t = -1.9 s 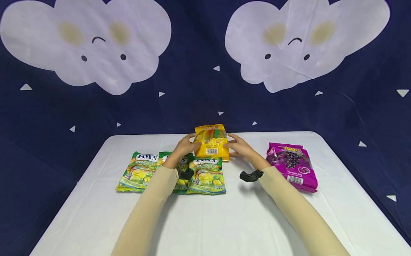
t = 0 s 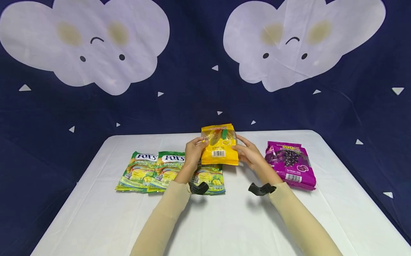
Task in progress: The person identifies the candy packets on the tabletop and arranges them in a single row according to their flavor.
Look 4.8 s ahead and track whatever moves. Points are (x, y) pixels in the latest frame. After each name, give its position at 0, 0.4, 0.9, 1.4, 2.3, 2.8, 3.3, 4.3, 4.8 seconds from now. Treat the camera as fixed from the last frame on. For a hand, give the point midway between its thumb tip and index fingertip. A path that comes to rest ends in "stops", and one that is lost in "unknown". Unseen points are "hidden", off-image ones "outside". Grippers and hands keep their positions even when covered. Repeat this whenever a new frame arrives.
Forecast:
stack of yellow mango candy packets: (219, 144) (227, 153) (234, 159) (238, 164) (239, 166) (241, 167) (244, 169) (242, 170) (242, 171)
left hand: (207, 139) (214, 147) (222, 154) (225, 159) (227, 162) (230, 164) (232, 164) (229, 169) (229, 168)
right hand: (235, 141) (244, 150) (252, 156) (257, 160) (258, 163) (259, 165) (260, 167) stops

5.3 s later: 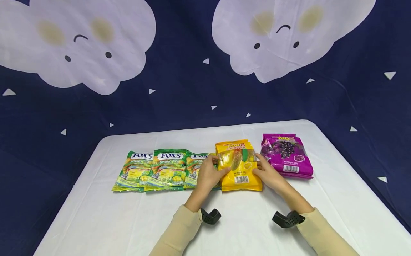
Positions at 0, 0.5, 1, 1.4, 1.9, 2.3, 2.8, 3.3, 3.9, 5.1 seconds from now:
left hand: (225, 164) (225, 164) (224, 162) (226, 157) (260, 158) (276, 153) (283, 146) (283, 149) (281, 148) (274, 155)
right hand: (255, 161) (255, 161) (255, 161) (256, 161) (270, 154) (295, 148) (301, 151) (299, 153) (300, 153) (297, 158)

